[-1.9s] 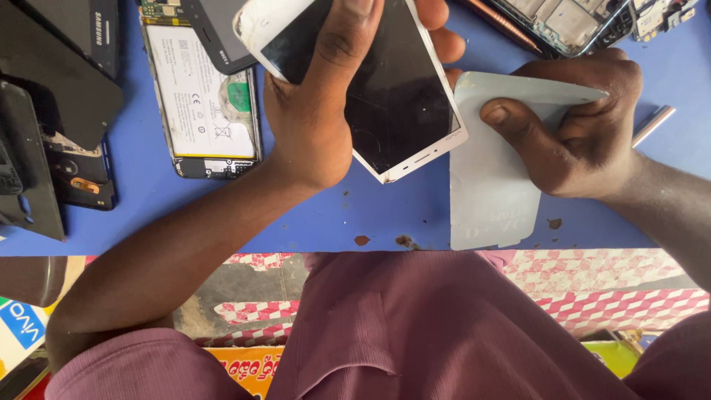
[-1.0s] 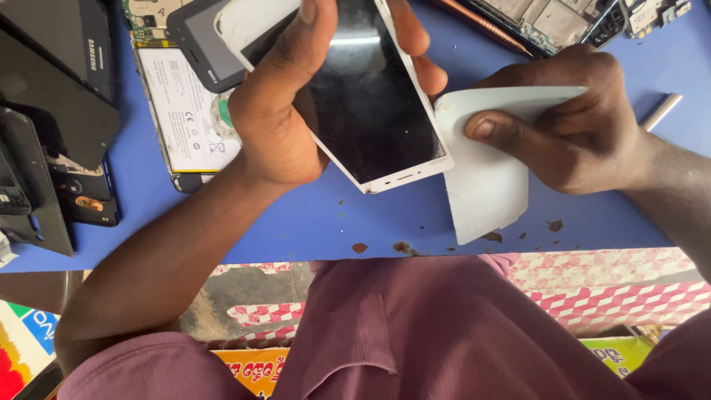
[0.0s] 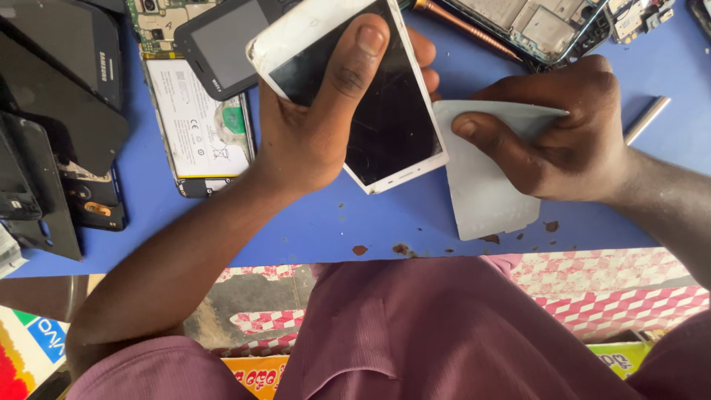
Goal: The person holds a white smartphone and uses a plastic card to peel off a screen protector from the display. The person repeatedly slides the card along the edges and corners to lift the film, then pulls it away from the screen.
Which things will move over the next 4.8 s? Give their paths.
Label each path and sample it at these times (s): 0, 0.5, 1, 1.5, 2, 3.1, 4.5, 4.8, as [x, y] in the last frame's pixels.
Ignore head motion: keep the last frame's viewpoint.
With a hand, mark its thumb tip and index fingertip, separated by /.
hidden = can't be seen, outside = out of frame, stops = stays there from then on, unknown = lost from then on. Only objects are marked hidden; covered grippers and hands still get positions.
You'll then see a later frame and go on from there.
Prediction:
white smartphone with cracked screen: [355, 87] [424, 128] [381, 164] [325, 156] [310, 166] [403, 141] [315, 95] [309, 87]
thin gray plastic card: [494, 167] [518, 139] [566, 122] [518, 134] [511, 126] [538, 150] [503, 160] [506, 166]
left hand: [367, 33]/[402, 48] [452, 97]/[454, 116] [333, 13]/[405, 79] outside/[384, 113] outside/[406, 138] [422, 74]/[402, 61] [232, 27]/[326, 33] [212, 22]/[309, 29]
right hand: [464, 122]/[471, 113] [505, 85]/[513, 87] [546, 100]/[560, 62] [519, 94]/[550, 32] [511, 84]/outside [529, 97]/[532, 63] [484, 127]/[471, 88] [486, 135]/[473, 98]

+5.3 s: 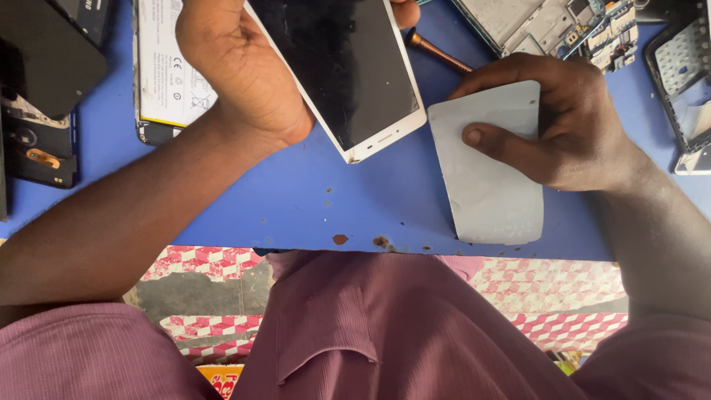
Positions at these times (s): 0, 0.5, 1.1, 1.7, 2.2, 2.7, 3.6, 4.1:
white smartphone with cracked screen: [333, 49] [332, 51] [349, 58] [368, 73] [385, 100] [390, 114] [378, 102] [383, 103]
thin gray plastic card: [489, 163] [489, 166] [489, 168] [493, 172] [488, 173] [469, 198] [480, 213] [481, 211]
left hand: outside outside outside/[372, 10] outside/[405, 15] outside/[426, 21] outside/[433, 38] outside/[415, 44] outside/[421, 46]
right hand: [472, 135]/[465, 99] [470, 138]/[463, 100] [469, 121]/[462, 110] [472, 117]/[464, 111] [472, 122]/[472, 112] [445, 151]/[443, 134] [444, 181]/[443, 170] [446, 178]/[445, 169]

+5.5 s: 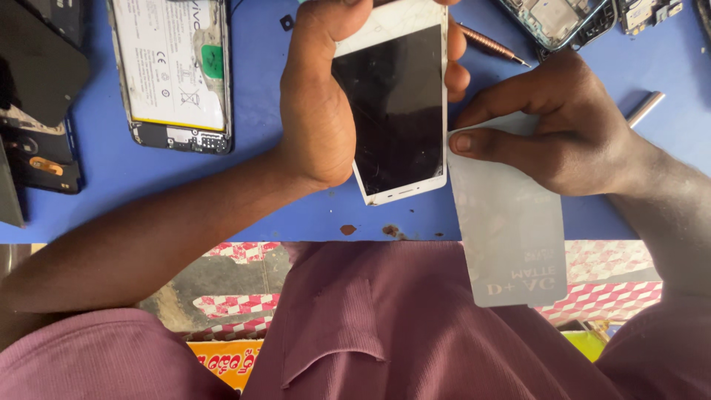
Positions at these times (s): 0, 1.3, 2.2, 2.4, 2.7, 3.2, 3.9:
white smartphone with cracked screen: [394, 106] [417, 144] [416, 144] [414, 143] [410, 144] [409, 139] [401, 125]
thin gray plastic card: [508, 209] [528, 196] [506, 173] [505, 177] [501, 185] [502, 196] [500, 214]
left hand: outside/[436, 29] [402, 57]/[478, 67] [402, 61]/[470, 80] [399, 58]/[472, 75] [394, 53]/[458, 59] [395, 50]/[425, 64] [346, 27]/[360, 70]
right hand: [465, 146]/[464, 141] [491, 110]/[487, 100] [482, 108]/[490, 94] [482, 106]/[484, 101] [475, 119]/[479, 105] [470, 130]/[466, 117] [463, 147]/[463, 143]

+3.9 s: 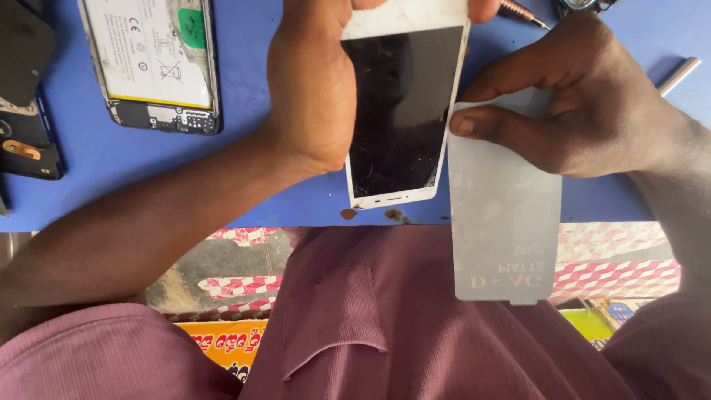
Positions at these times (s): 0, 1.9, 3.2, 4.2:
white smartphone with cracked screen: [400, 102] [374, 24] [410, 9] [414, 9]
thin gray plastic card: [505, 198] [459, 167] [587, 95] [566, 80]
left hand: outside/[354, 41] outside outside outside
right hand: [467, 126]/[467, 121] [471, 132]/[464, 101] [596, 8]/[597, 22] outside

